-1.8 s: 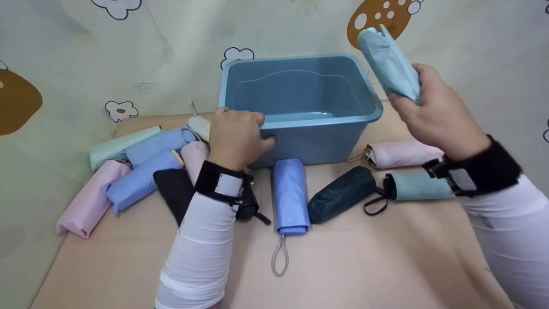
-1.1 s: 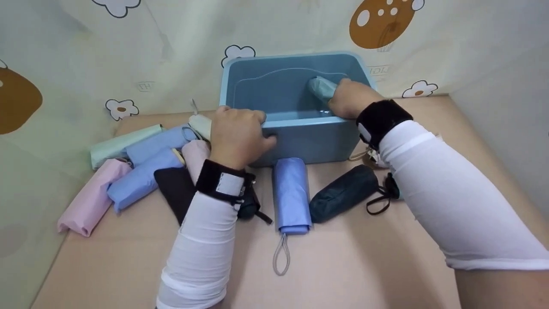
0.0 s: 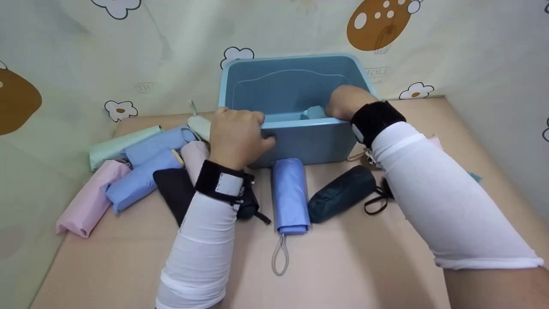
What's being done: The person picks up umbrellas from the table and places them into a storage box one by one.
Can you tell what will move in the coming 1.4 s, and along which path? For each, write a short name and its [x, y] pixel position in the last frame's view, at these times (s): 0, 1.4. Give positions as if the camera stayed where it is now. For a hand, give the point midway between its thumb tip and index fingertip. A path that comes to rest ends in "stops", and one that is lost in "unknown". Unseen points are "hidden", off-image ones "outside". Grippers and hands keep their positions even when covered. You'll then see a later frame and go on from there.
right hand: [331, 118] [352, 95]

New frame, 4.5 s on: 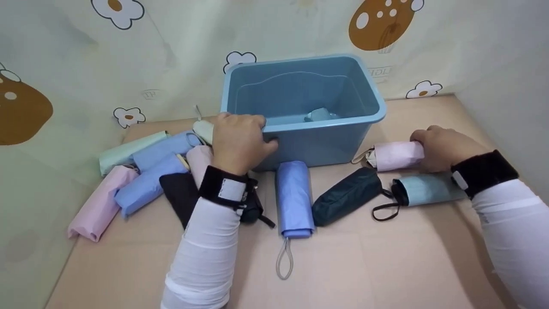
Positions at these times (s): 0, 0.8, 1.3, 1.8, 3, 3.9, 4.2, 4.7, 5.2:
pale pink folded umbrella: [400, 155] [416, 127] [426, 104] [424, 76] [343, 76] [316, 78] [312, 72] [308, 83] [307, 89]
right hand: [411, 159] [437, 134] [447, 117] [442, 95] [362, 94] [330, 92] [325, 89] [323, 94] [322, 96]

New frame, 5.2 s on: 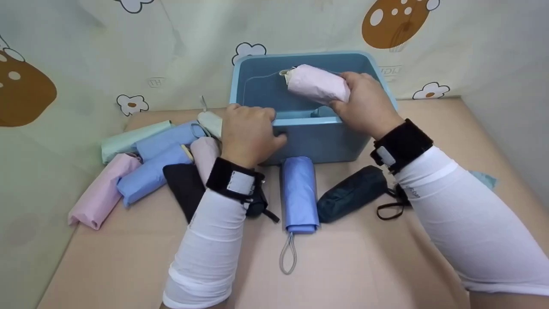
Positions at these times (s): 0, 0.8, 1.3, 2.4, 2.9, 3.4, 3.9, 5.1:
pale pink folded umbrella: [318, 84] [319, 93] [318, 97] [330, 103] stops
right hand: [333, 92] [331, 95] [331, 98] [332, 104] [331, 103] [329, 105] [330, 105] [325, 108]

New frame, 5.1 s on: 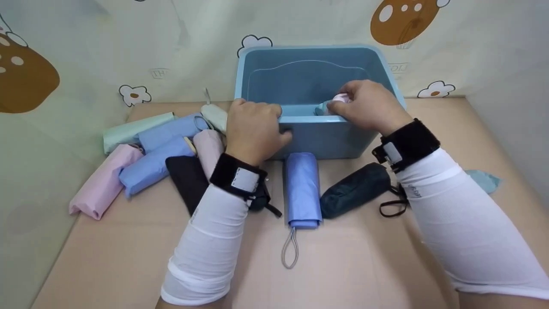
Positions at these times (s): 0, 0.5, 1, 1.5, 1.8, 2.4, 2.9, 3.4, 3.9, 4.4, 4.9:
right hand: [331, 103] [331, 104] [333, 104] [328, 106] [329, 107] [331, 107] [332, 106] [336, 101] [348, 93] [363, 100] [372, 110]

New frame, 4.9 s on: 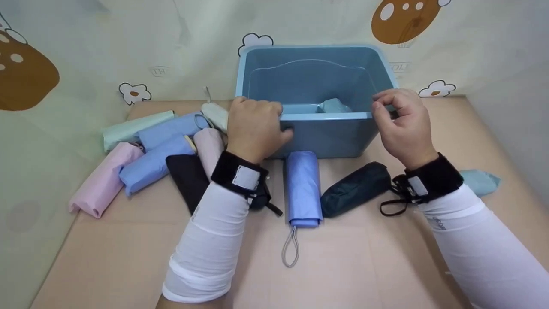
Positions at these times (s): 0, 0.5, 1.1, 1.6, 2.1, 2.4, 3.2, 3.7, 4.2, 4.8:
right hand: [373, 108] [405, 102] [368, 136] [358, 157] [353, 168] [354, 172] [353, 175] [357, 180] [361, 189] [363, 186]

